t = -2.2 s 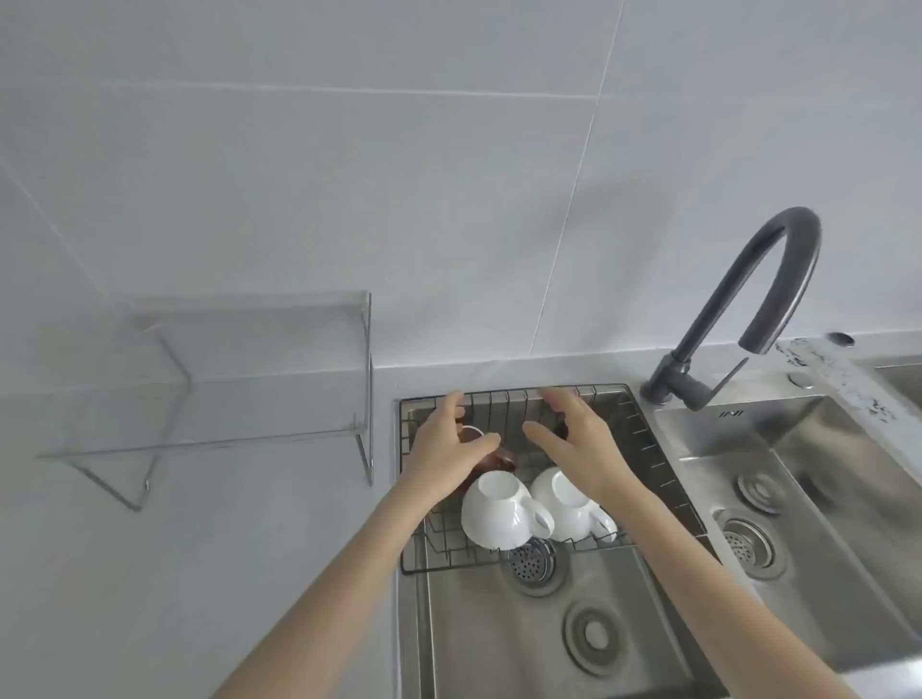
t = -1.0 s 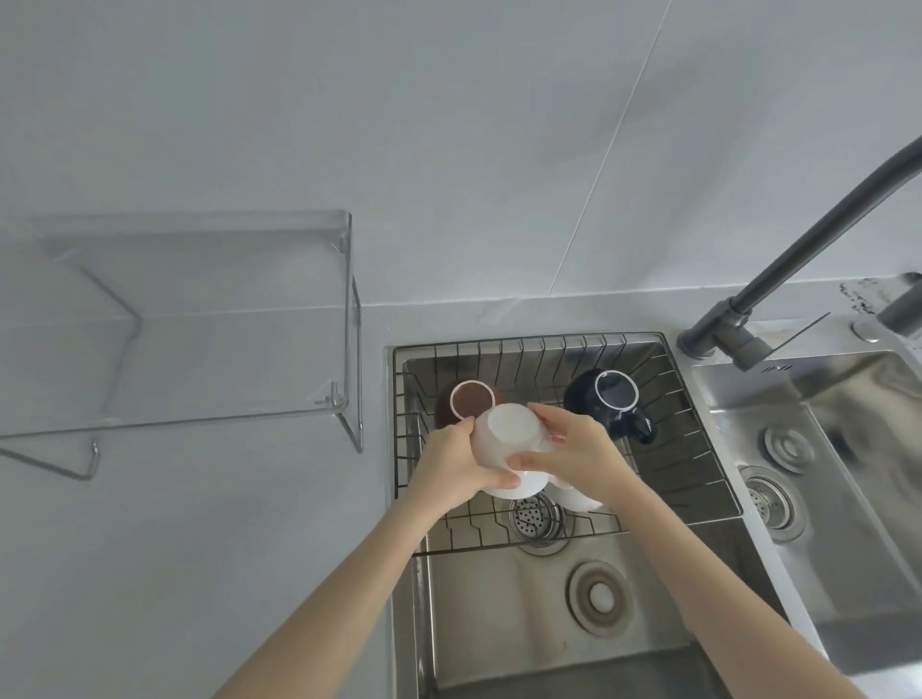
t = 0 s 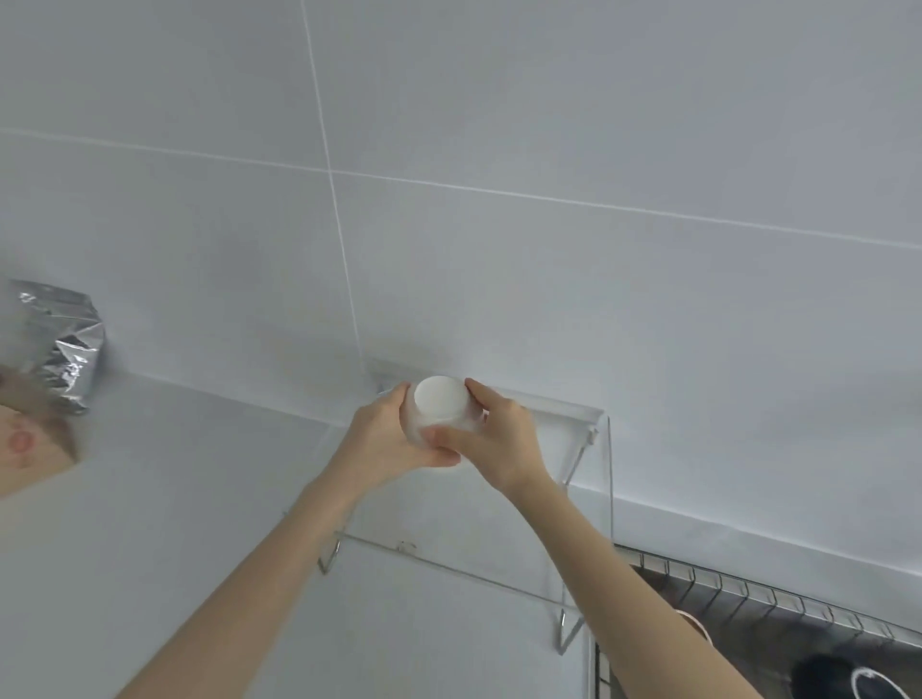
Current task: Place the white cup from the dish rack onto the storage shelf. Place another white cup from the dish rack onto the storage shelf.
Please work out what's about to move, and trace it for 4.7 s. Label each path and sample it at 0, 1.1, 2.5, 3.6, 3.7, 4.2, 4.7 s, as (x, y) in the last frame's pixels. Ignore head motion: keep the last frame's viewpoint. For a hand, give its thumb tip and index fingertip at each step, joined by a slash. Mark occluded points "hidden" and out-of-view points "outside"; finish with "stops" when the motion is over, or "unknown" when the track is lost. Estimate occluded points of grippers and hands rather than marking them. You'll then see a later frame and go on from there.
white cup: (441, 411) (408, 397) (398, 399) stops
white cup: hidden hidden outside (552, 423) (542, 421) (542, 432) (541, 434)
left hand: (464, 457)/(434, 404) (421, 417)/(385, 352) outside (563, 441)/(517, 449) (554, 440)/(516, 445) (561, 444)/(518, 455) (559, 437)/(522, 456)
right hand: (424, 433)/(457, 418) (444, 367)/(460, 351) outside (573, 382)/(574, 404) (561, 384)/(561, 399) (560, 382)/(561, 409) (562, 384)/(561, 409)

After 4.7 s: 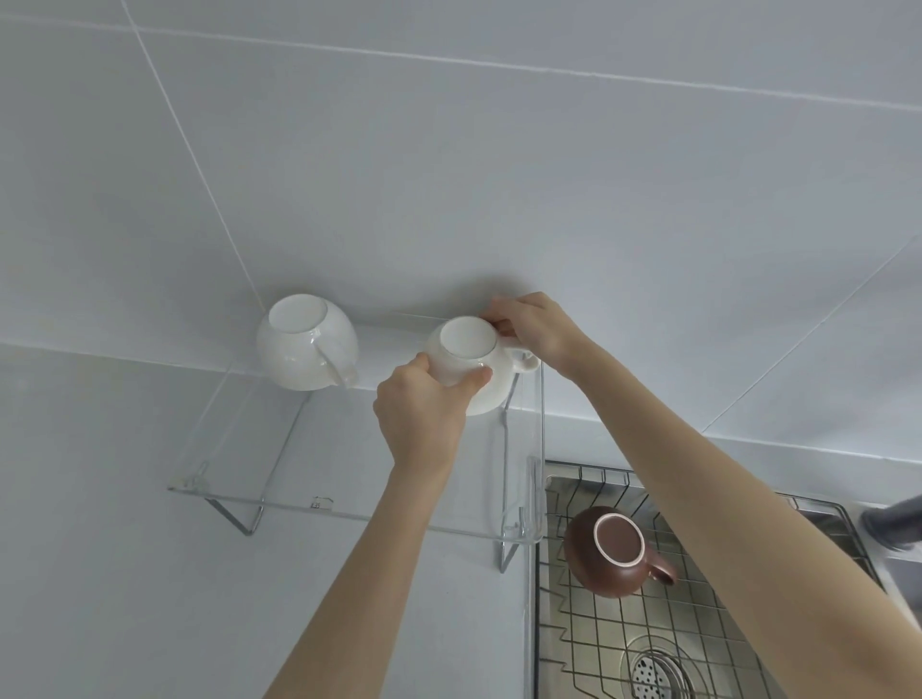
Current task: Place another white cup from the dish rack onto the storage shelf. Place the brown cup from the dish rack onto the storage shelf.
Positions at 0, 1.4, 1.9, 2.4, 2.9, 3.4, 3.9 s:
brown cup: (609, 551) (620, 545) (684, 507) (361, 434) (229, 443) (212, 449) (218, 453)
left hand: (487, 366)/(447, 390) (646, 592)/(607, 531) (720, 557)/(664, 479) (386, 483)/(366, 407) (243, 482)/(249, 412) (229, 488)/(244, 400) (402, 460)/(393, 383)
right hand: (489, 306)/(493, 333) (670, 552)/(650, 547) (755, 505)/(713, 502) (439, 409)/(433, 439) (310, 419)/(318, 465) (300, 433)/(306, 485) (510, 416)/(480, 424)

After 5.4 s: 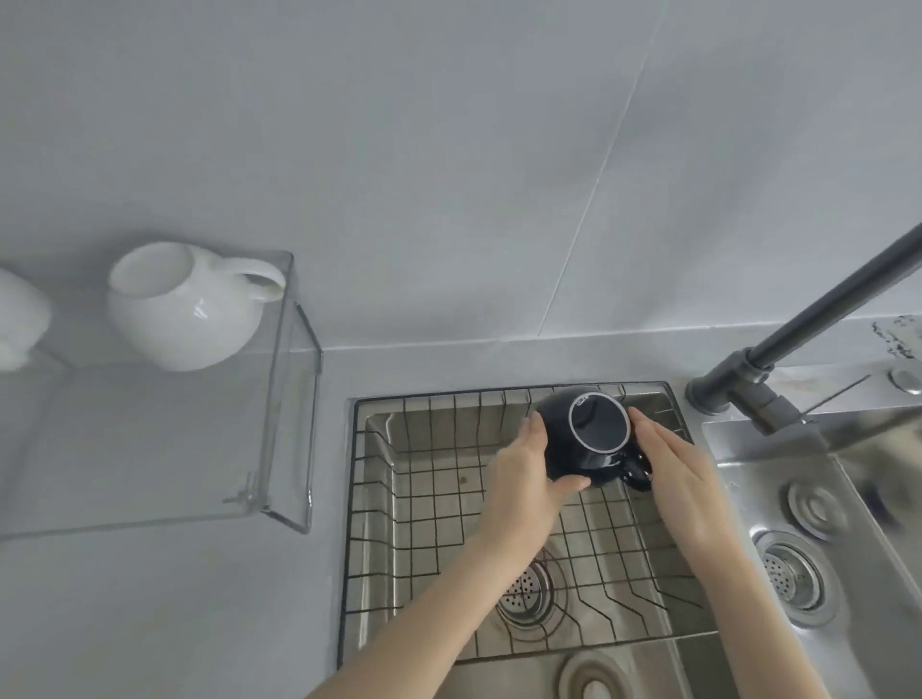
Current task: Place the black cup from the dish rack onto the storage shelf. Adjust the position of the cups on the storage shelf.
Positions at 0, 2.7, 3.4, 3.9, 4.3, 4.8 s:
white cup: (17, 317) (17, 317) (17, 317) (17, 317) (17, 317) outside
white cup: (184, 304) (184, 304) (200, 301) (211, 300) (226, 299) (226, 299)
black cup: (585, 435) (108, 444) stops
left hand: (591, 477)/(545, 408) outside/(37, 389) (14, 292)/(129, 298) (24, 280)/(126, 290) outside outside
right hand: (638, 422)/(613, 401) (273, 410)/(233, 371) (281, 290)/(267, 274) (284, 298)/(275, 281) outside outside/(13, 327)

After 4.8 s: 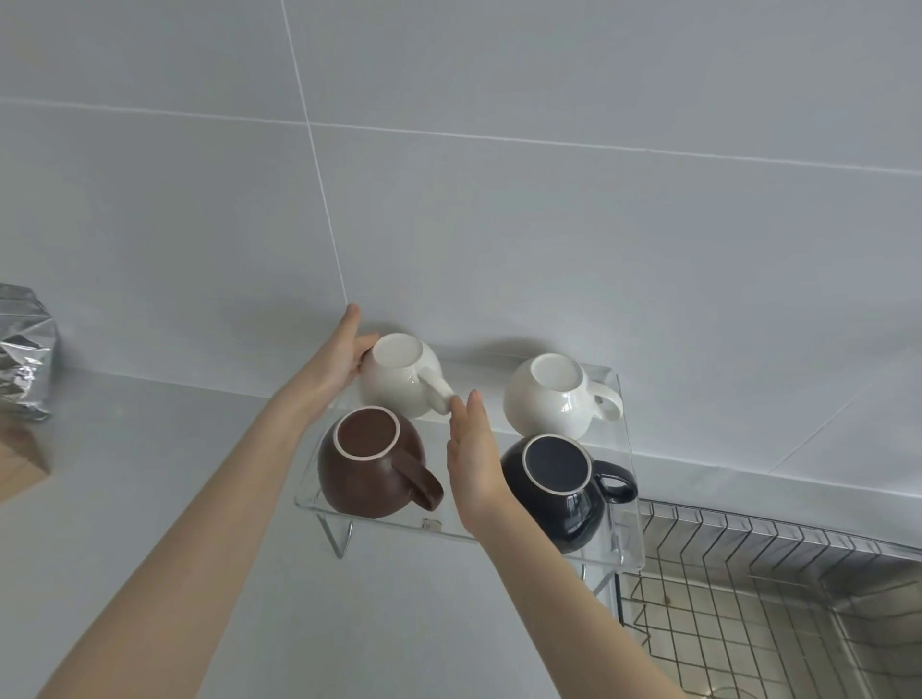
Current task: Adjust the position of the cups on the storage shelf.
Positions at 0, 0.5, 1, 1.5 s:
left hand: (358, 308)/(409, 351) (357, 323)/(383, 347) (345, 330)/(379, 340) (297, 387)/(358, 400)
right hand: (468, 391)/(448, 391) (477, 371)/(461, 376) (480, 374)/(469, 375) (450, 486)/(431, 451)

